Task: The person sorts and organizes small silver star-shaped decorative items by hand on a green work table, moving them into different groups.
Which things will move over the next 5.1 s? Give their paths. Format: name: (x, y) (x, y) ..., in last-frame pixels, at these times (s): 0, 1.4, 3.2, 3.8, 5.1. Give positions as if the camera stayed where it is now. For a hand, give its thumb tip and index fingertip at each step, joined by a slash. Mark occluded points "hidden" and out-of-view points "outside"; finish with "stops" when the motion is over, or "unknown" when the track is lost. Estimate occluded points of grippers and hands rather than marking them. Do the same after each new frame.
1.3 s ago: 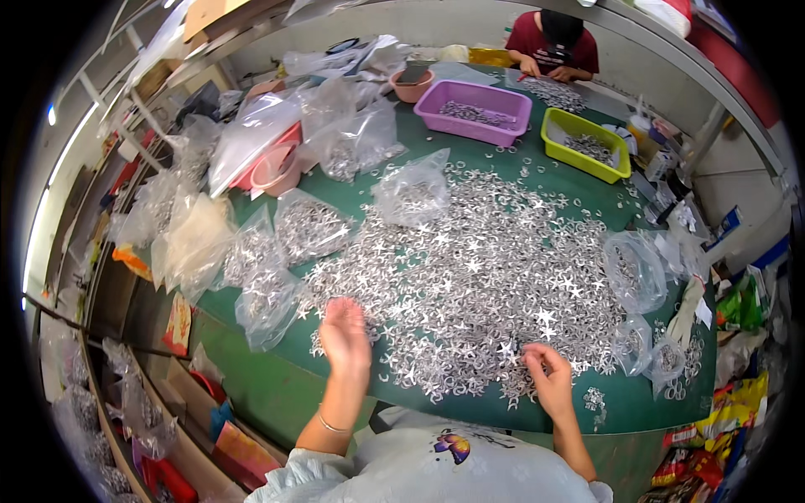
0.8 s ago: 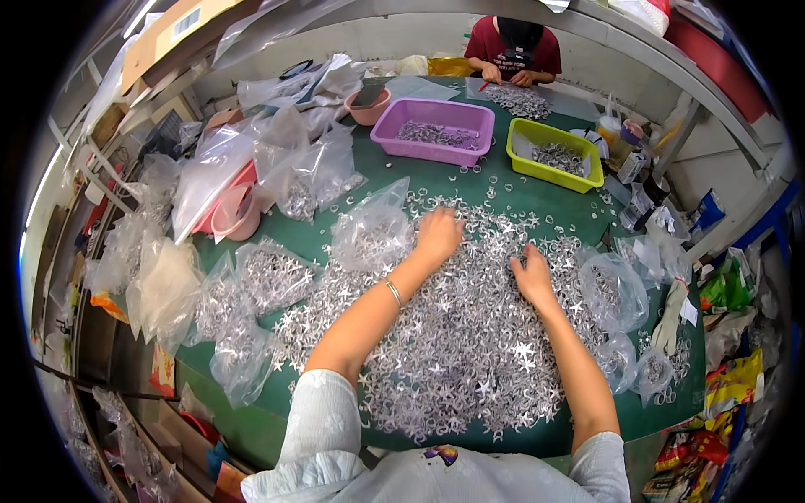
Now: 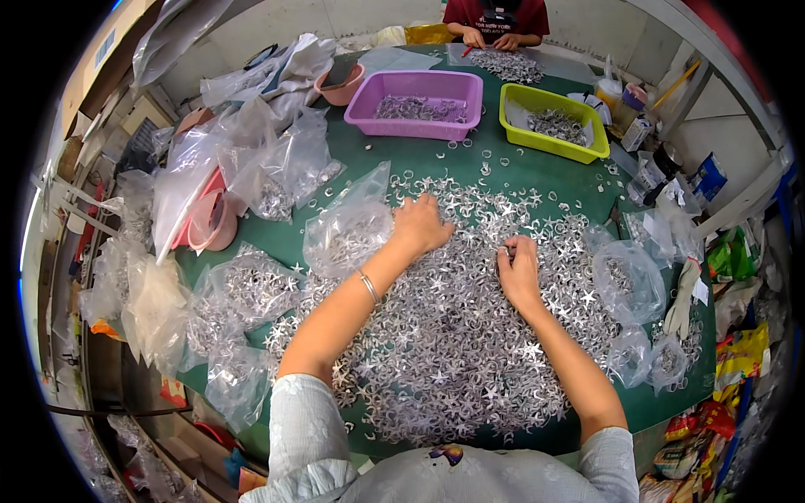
left hand: (448, 227)/(429, 201) (458, 246)/(441, 212) (468, 227)/(440, 216) (469, 234)/(440, 220) (469, 247)/(454, 242)
right hand: (501, 253)/(507, 244) (477, 274)/(491, 254) (493, 240)/(499, 234) (482, 253)/(492, 237) (480, 253)/(490, 245)

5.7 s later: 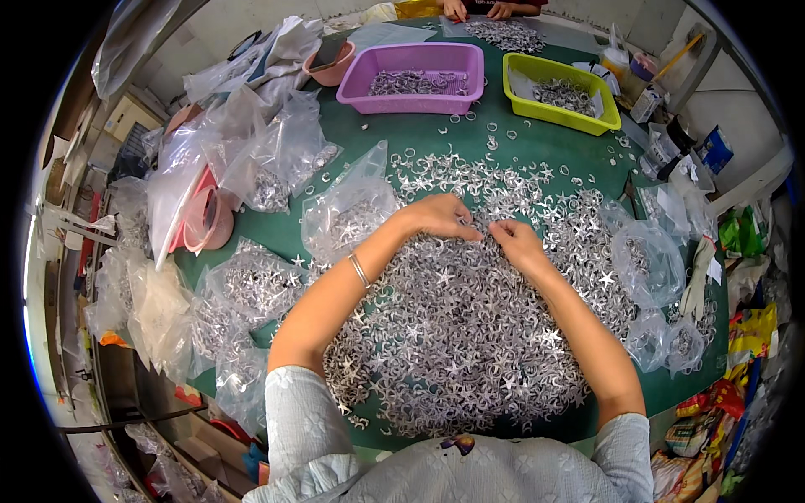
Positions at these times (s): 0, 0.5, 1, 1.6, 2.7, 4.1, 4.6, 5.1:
pile of small silver stars and crescents: (469, 308) (467, 309) (466, 308) (466, 307) (457, 295) (444, 295) (451, 303) (449, 310)
left hand: (477, 240)/(464, 224) (473, 258)/(463, 230) (473, 272)/(466, 233) (464, 278)/(465, 239) (447, 333)/(459, 298) (465, 330)/(480, 318) (432, 380)/(455, 369) (409, 376)/(406, 358)
right hand: (488, 225)/(493, 231) (489, 227)/(494, 237) (480, 228)/(495, 238) (471, 232)/(486, 244) (460, 287)/(472, 277) (481, 372)/(485, 349) (517, 385)/(525, 377) (530, 381)/(533, 372)

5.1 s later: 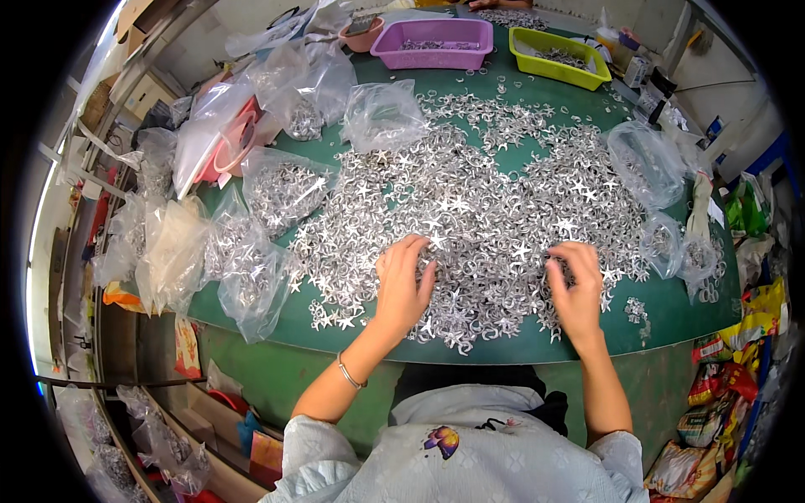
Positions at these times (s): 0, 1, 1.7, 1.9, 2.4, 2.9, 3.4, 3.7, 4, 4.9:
handful of curved silver pieces: hidden hidden hidden (479, 331) (481, 328) (488, 333) (494, 337) (494, 334) (491, 341) (481, 361)
left hand: (430, 267)/(429, 240) (418, 308)/(430, 293) (481, 335)/(493, 317) (470, 306)/(506, 308) (478, 326)/(495, 307) (487, 330)/(501, 318) (489, 336)/(506, 319) (493, 328)/(516, 318) (488, 325)/(512, 329) (489, 333)/(509, 335)
right hand: (553, 265)/(556, 253) (536, 291)/(541, 281) (524, 313)/(526, 308) (520, 320)/(517, 310) (565, 278)/(568, 275) (557, 285)/(562, 275) (565, 280)/(570, 276) (559, 295)/(557, 296) (558, 298)/(558, 293) (562, 266)/(573, 262)

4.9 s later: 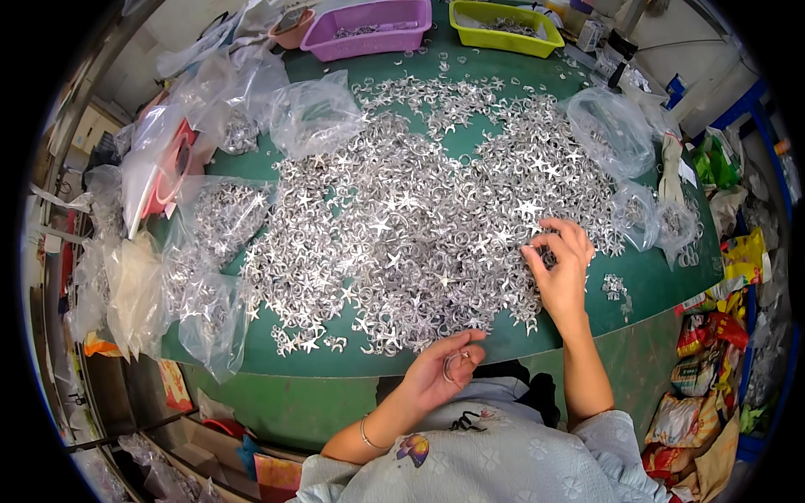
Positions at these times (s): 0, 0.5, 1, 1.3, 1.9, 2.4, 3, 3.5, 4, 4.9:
handful of curved silver pieces: (455, 365) (463, 354) (450, 365) (459, 366) (462, 368) (464, 362) (455, 366) (463, 360) (447, 371) (403, 338)
left hand: (459, 334)/(481, 334) (463, 320)/(494, 313) (453, 335)/(476, 338) (464, 334)/(491, 328) (469, 336)/(497, 329) (465, 329)/(498, 325) (458, 339)/(484, 331) (459, 333)/(489, 325) (452, 342)/(475, 344) (407, 310)/(422, 315)
right hand: (529, 252)/(540, 247) (512, 314)/(514, 304) (522, 287)/(524, 274) (518, 294)/(518, 278) (524, 289)/(526, 280) (517, 325)/(524, 323) (507, 333)/(518, 331) (497, 333)/(495, 324) (527, 282)/(516, 272) (423, 214)/(419, 212)

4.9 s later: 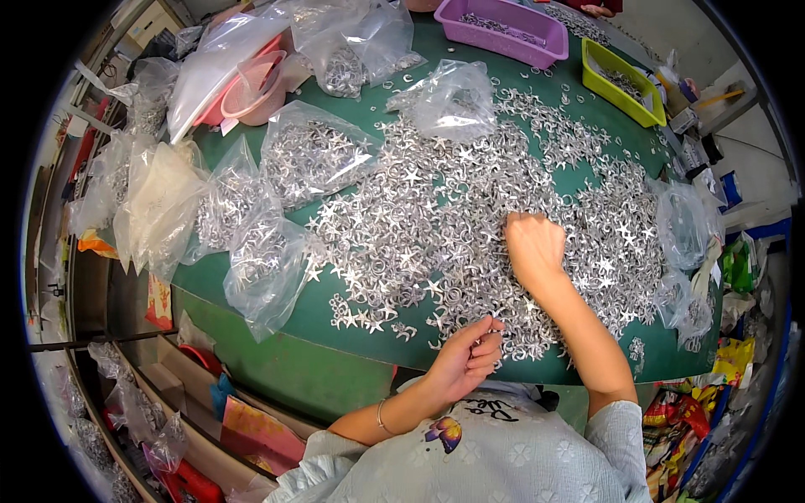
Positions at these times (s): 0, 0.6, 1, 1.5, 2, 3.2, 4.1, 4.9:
handful of curved silver pieces: (475, 345) (473, 323) (480, 335) (502, 340) (496, 345) (477, 330) (460, 321) (466, 324)
left hand: (486, 320)/(501, 329) (486, 293)/(502, 300) (490, 298)/(507, 311) (506, 320)/(524, 317) (515, 322)/(533, 325) (482, 288)/(504, 293) (451, 291)/(477, 286) (460, 287)/(488, 289)
right hand: (518, 233)/(515, 231) (533, 236)/(534, 239) (489, 244)/(489, 236) (553, 220)/(549, 227) (480, 228)/(476, 231) (500, 287)/(496, 278) (474, 305)/(468, 295) (492, 267)/(486, 271)

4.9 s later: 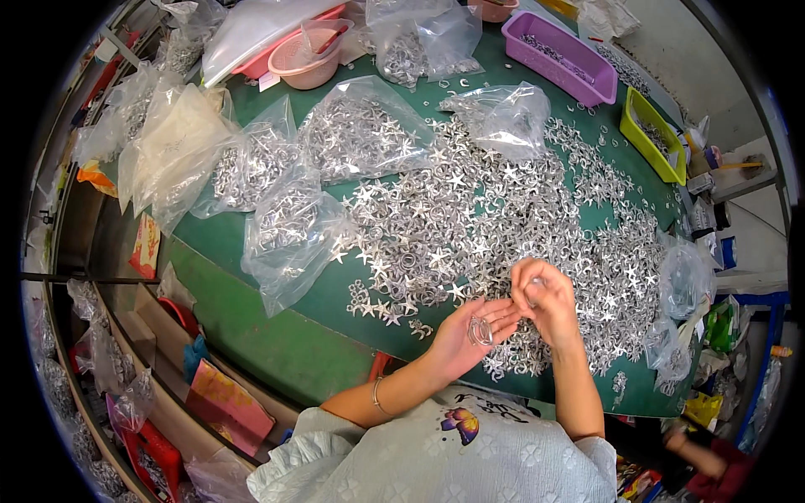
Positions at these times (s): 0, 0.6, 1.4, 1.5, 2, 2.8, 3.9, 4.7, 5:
handful of curved silver pieces: (481, 332) (478, 346) (489, 338) (494, 340) (486, 351) (475, 367) (498, 371) (513, 371) (513, 371)
left hand: (481, 296)/(507, 303) (481, 315)/(499, 323) (488, 302)/(524, 303) (491, 304)/(527, 305) (493, 323)/(501, 342) (489, 339)/(501, 343) (508, 353)/(517, 370) (523, 353)/(531, 369) (526, 354)/(533, 369)
right hand: (523, 284)/(516, 286) (483, 249)/(488, 250) (591, 298)/(584, 297) (595, 303)/(595, 307) (599, 327)/(592, 337) (580, 325)/(589, 313) (577, 352)/(580, 345) (579, 323)/(591, 312) (566, 327)/(569, 320)

